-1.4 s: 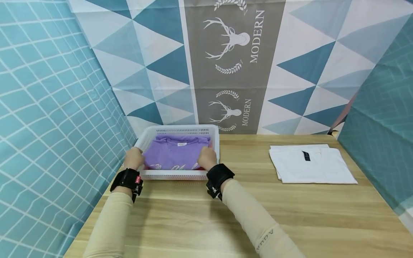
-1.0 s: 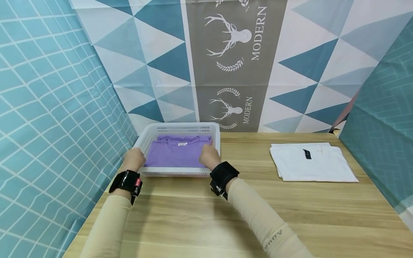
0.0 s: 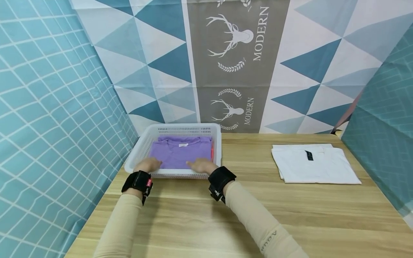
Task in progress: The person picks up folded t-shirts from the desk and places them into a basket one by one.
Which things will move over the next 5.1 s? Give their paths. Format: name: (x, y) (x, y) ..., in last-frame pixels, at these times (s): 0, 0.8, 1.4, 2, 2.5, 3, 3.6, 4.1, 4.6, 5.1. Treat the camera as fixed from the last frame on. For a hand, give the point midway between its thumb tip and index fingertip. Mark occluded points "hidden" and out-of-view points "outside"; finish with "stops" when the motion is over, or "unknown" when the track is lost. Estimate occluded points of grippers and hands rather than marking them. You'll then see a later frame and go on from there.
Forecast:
folded white t-shirt: (314, 164) (314, 164) (314, 164) (314, 164) (314, 164) (314, 164) (314, 164) (314, 163) (314, 165) (309, 173)
left hand: (156, 164) (151, 160) (197, 151) (255, 164) (272, 180) (275, 176) (280, 181) (279, 178) (282, 182) (275, 194)
right hand: (186, 163) (188, 161) (207, 153) (268, 158) (327, 179) (353, 183) (351, 181) (349, 182) (349, 184) (345, 193)

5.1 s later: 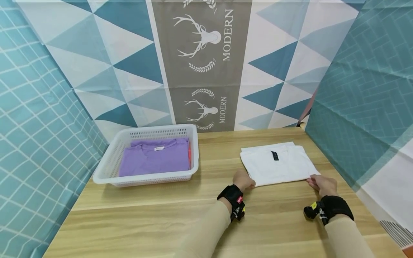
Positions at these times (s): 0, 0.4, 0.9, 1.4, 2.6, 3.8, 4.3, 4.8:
folded white t-shirt: (279, 164) (271, 181) (270, 183) (265, 188) (249, 203) (221, 217) stops
left hand: (251, 187) (242, 207) (236, 191) (226, 197) (205, 200) (179, 207) (182, 209) (182, 205)
right hand: (311, 179) (305, 197) (306, 186) unknown

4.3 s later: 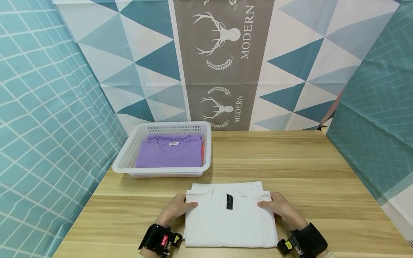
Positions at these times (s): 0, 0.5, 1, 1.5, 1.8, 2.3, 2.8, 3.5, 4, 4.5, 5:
folded white t-shirt: (230, 215) (230, 215) (231, 214) (231, 206) (230, 198) (222, 187) (204, 171) (179, 149) (159, 137) (160, 144) (161, 146)
left hand: (192, 204) (193, 201) (193, 200) (192, 198) (189, 194) (180, 183) (159, 169) (133, 146) (112, 133) (118, 140) (119, 142)
right hand: (257, 203) (257, 204) (259, 203) (261, 199) (260, 194) (254, 184) (238, 168) (215, 147) (195, 135) (194, 144) (192, 145)

